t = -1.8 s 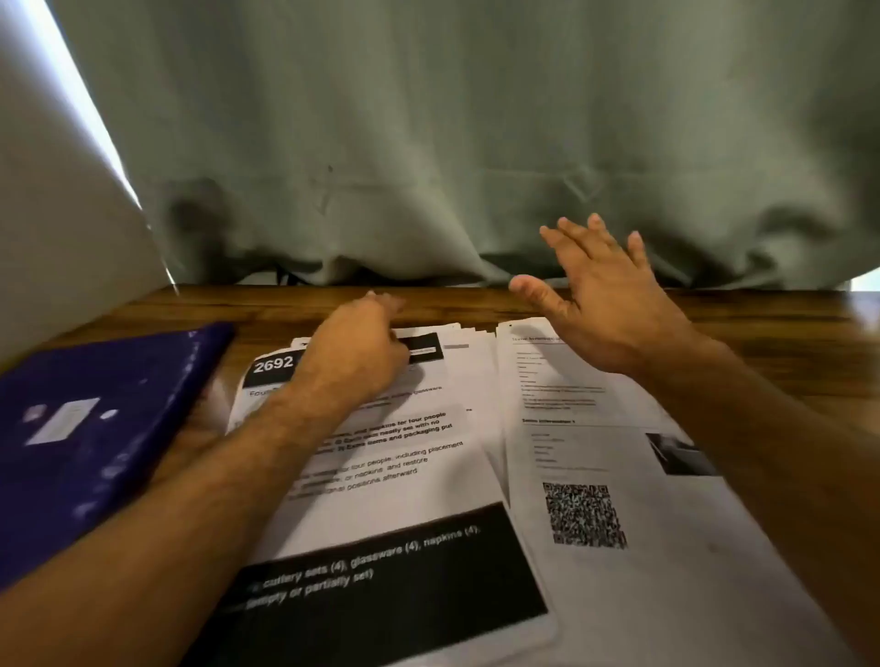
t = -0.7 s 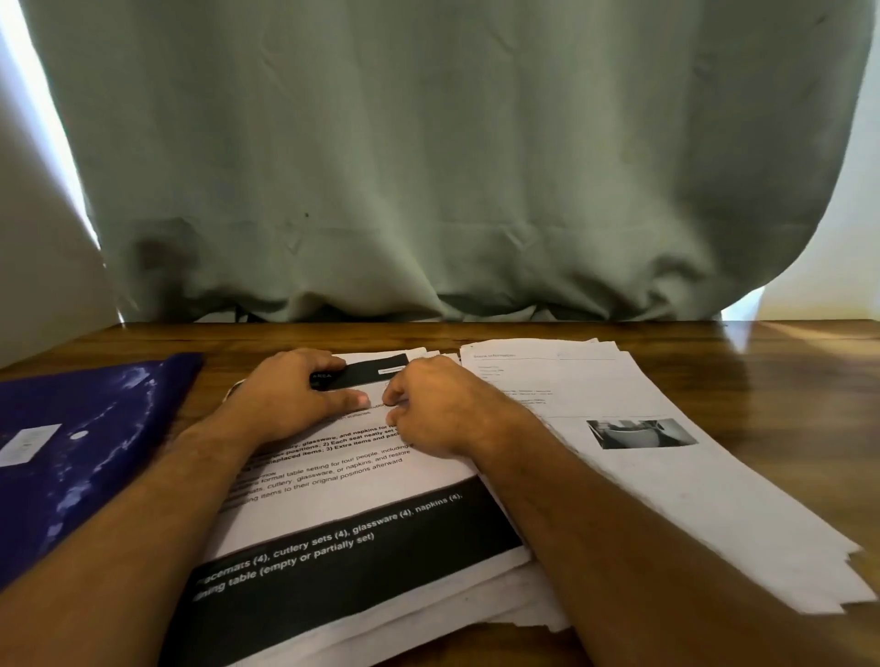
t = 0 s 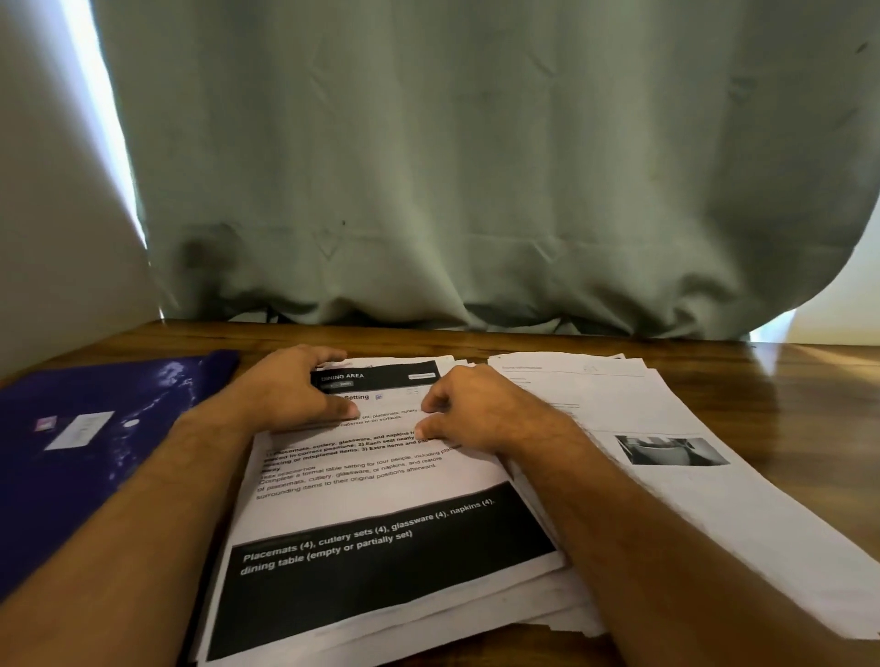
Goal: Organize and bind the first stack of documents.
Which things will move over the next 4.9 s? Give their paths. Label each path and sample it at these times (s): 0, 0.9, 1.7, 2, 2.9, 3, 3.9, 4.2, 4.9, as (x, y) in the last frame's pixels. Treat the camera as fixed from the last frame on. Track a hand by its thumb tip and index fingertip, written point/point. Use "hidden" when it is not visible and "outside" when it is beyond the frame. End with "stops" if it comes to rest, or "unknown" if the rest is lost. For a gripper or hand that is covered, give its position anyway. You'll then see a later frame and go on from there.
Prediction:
left hand: (357, 410)/(349, 348) (369, 417)/(347, 365) (346, 374)/(339, 359) (373, 386)/(338, 354) (338, 365)/(351, 351) (333, 368)/(351, 350) (331, 329)/(337, 322) (359, 350)/(358, 343) (364, 388)/(326, 352)
right hand: (410, 432)/(420, 408) (413, 443)/(438, 409) (416, 446)/(438, 410) (415, 450)/(437, 413) (382, 437)/(384, 390) (382, 434)/(377, 386) (427, 362)/(416, 315) (388, 374)/(392, 332) (400, 436)/(382, 438)

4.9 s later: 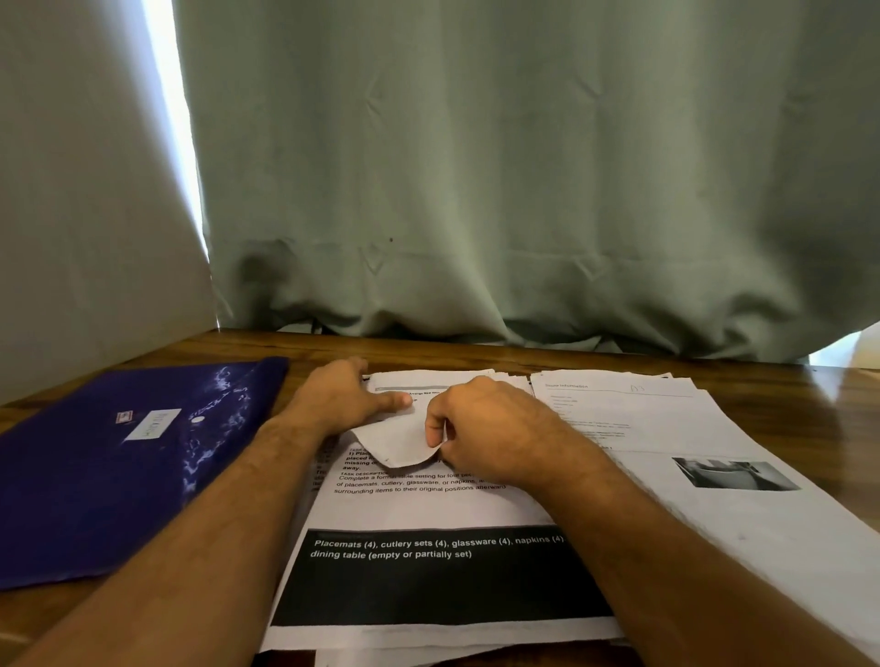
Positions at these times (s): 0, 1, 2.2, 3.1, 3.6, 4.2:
paper stack with black-banded cover sheet: (429, 495) (424, 498) (434, 477) (432, 478) (434, 473) (440, 468)
left hand: (409, 396)/(372, 361) (400, 365)/(393, 358) (358, 326)/(375, 311) (350, 329)/(367, 316) (359, 329)/(381, 317) (367, 326)/(384, 326)
right hand: (447, 443)/(429, 444) (418, 451)/(404, 442) (430, 369)/(421, 365) (429, 401)/(403, 370) (438, 387)/(417, 339) (446, 382)/(429, 322)

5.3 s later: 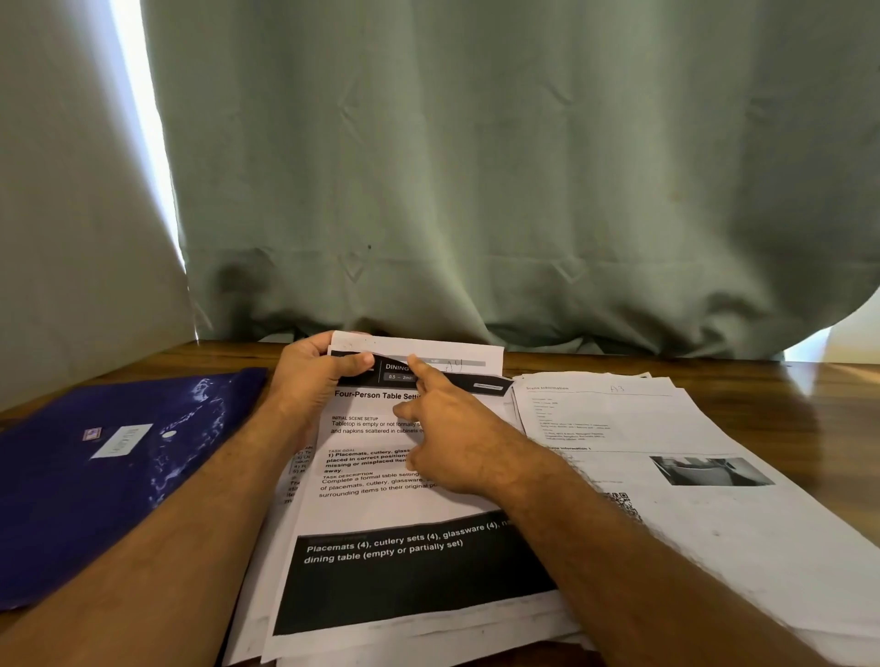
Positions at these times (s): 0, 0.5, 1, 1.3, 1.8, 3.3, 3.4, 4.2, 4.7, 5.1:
paper stack with black-banded cover sheet: (410, 484) (408, 479) (407, 476) (406, 476) (411, 481) (412, 502) (412, 503) (390, 480) (398, 482) (400, 479)
left hand: (371, 357)/(370, 340) (369, 345)/(367, 339) (360, 339)/(360, 337) (358, 340)/(357, 336) (368, 360)/(365, 339) (349, 395)/(351, 378) (351, 399)/(351, 379) (321, 335)/(320, 325) (346, 377)/(343, 369) (354, 344)/(354, 342)
right hand: (414, 453)/(386, 411) (410, 449)/(385, 398) (417, 455)/(389, 442) (416, 455)/(388, 425) (439, 400)/(441, 323) (435, 451)/(413, 452) (432, 453)/(411, 453) (397, 422)/(369, 398) (416, 374)/(398, 366) (409, 357)/(401, 328)

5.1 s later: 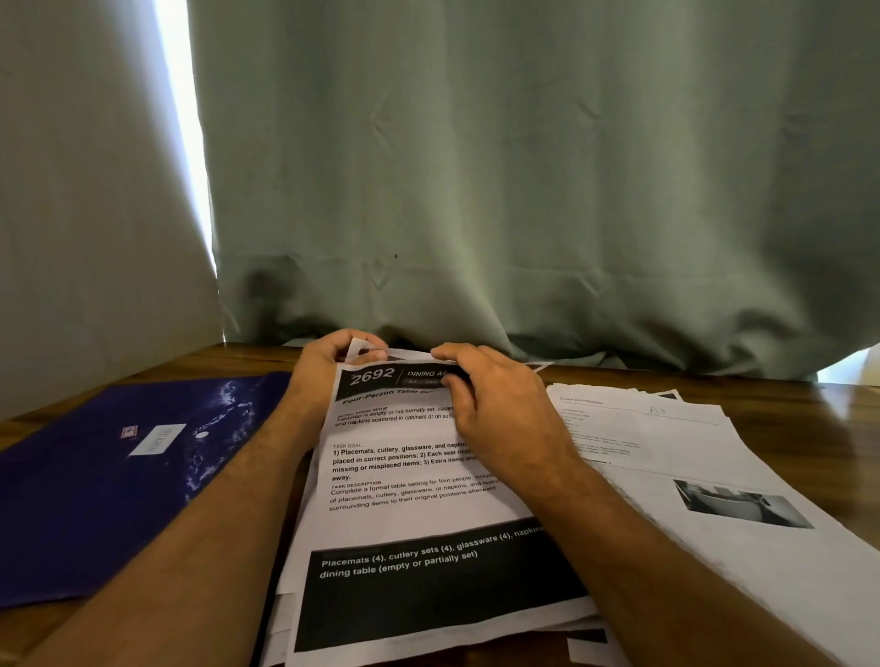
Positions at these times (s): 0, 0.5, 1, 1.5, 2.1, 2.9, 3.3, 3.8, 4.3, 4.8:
paper stack with black-banded cover sheet: (426, 488) (429, 517) (434, 524) (432, 501) (441, 527) (442, 507) (436, 514) (441, 524) (441, 506) (448, 495)
white sheet with logo and QR code: hidden hidden hidden hidden hidden hidden hidden (404, 362) (435, 299) (472, 143)
left hand: (383, 352)/(383, 351) (370, 342)/(373, 344) (361, 341)/(364, 343) (379, 337)/(389, 346) (386, 420)/(373, 410) (382, 386)/(383, 386) (374, 386)/(376, 401) (358, 340)/(352, 332) (376, 219)/(376, 226) outside
right hand: (440, 368)/(431, 339) (421, 425)/(410, 411) (435, 457)/(418, 435) (446, 380)/(444, 370) (459, 461)/(438, 444) (444, 395)/(440, 369) (441, 404)/(436, 382) (446, 407)/(431, 383) (452, 401)/(439, 388) (489, 375)/(469, 305)

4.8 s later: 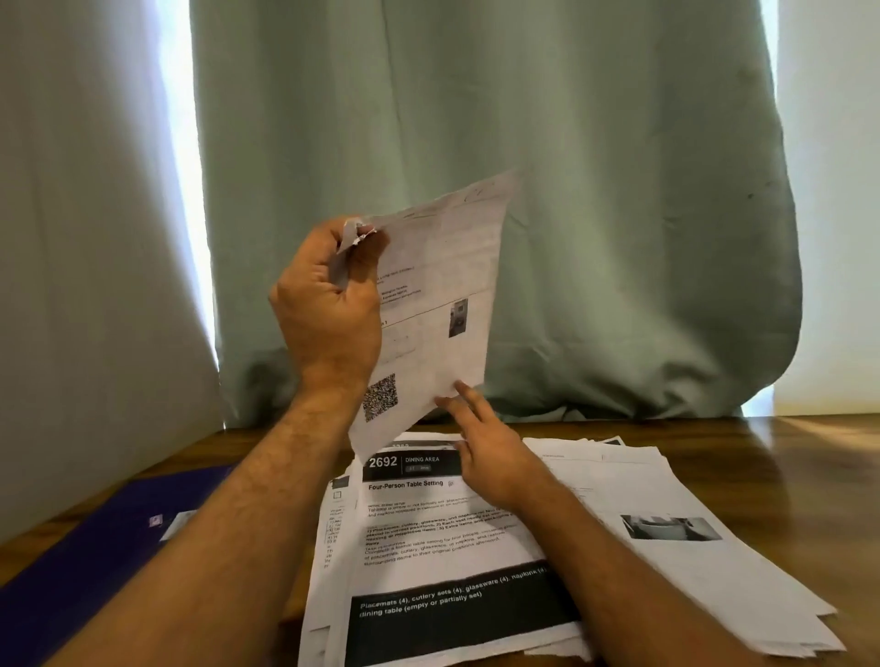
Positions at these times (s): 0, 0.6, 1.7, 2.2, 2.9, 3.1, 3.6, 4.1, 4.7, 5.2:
white sheet with logo and QR code: (419, 309) (484, 392) (588, 552) (620, 558) (614, 552) (613, 549) (617, 555) (642, 542) (638, 552) (631, 556)
white paper stack with photo page: (646, 539) (646, 539) (646, 539) (646, 539) (646, 539) (554, 454) (563, 446) (548, 535) (562, 560) (550, 562)
left hand: (369, 221)/(368, 229) (407, 332)/(409, 327) (520, 473)/(529, 453) (542, 505)/(534, 481) (522, 493)/(522, 464) (534, 474)/(529, 446) (542, 458)/(535, 439) (525, 453)/(515, 456) (522, 447)/(518, 448) (516, 449)/(521, 453)
right hand: (457, 441)/(437, 388) (576, 405)/(614, 342) (557, 439)/(549, 428) (615, 478)/(601, 472) (602, 474)/(594, 474) (600, 497)/(595, 492) (603, 491)/(589, 485) (622, 455)/(601, 460) (598, 461)/(592, 462) (586, 461)/(568, 457)

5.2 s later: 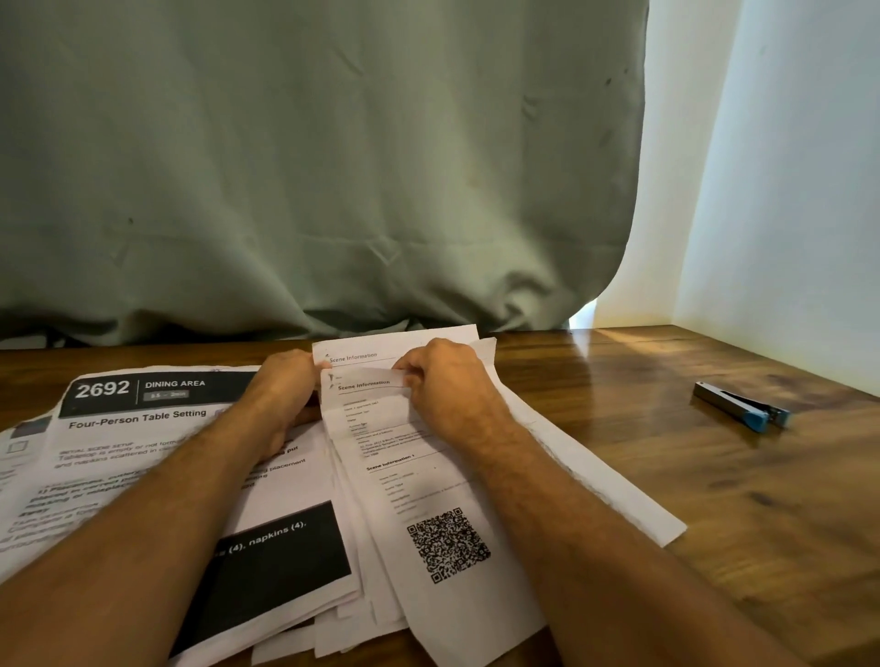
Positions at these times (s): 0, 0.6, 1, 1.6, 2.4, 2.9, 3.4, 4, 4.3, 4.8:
white sheet with logo and QR code: (447, 479) (445, 484) (446, 483) (457, 480) (452, 476) (453, 475) (452, 477) (477, 484) (479, 483) (458, 467)
white paper stack with photo page: (360, 495) (359, 506) (357, 500) (367, 496) (364, 500) (361, 499) (364, 501) (370, 477) (365, 467) (369, 496)
left hand: (328, 366)/(335, 371) (333, 389)/(333, 388) (354, 352)/(334, 330) (344, 344)/(340, 349) (367, 392)/(373, 387) (360, 367)/(373, 357) (358, 362)/(377, 358) (343, 365)/(333, 335) (340, 369)/(336, 346) (365, 394)/(372, 362)
right hand: (407, 376)/(388, 372) (416, 391)/(396, 367) (417, 396)/(399, 383) (429, 372)/(412, 364) (426, 363)/(411, 345) (424, 363)/(412, 313) (423, 361)/(408, 350) (467, 379)/(445, 383) (463, 374)/(444, 375) (439, 358)/(420, 319)

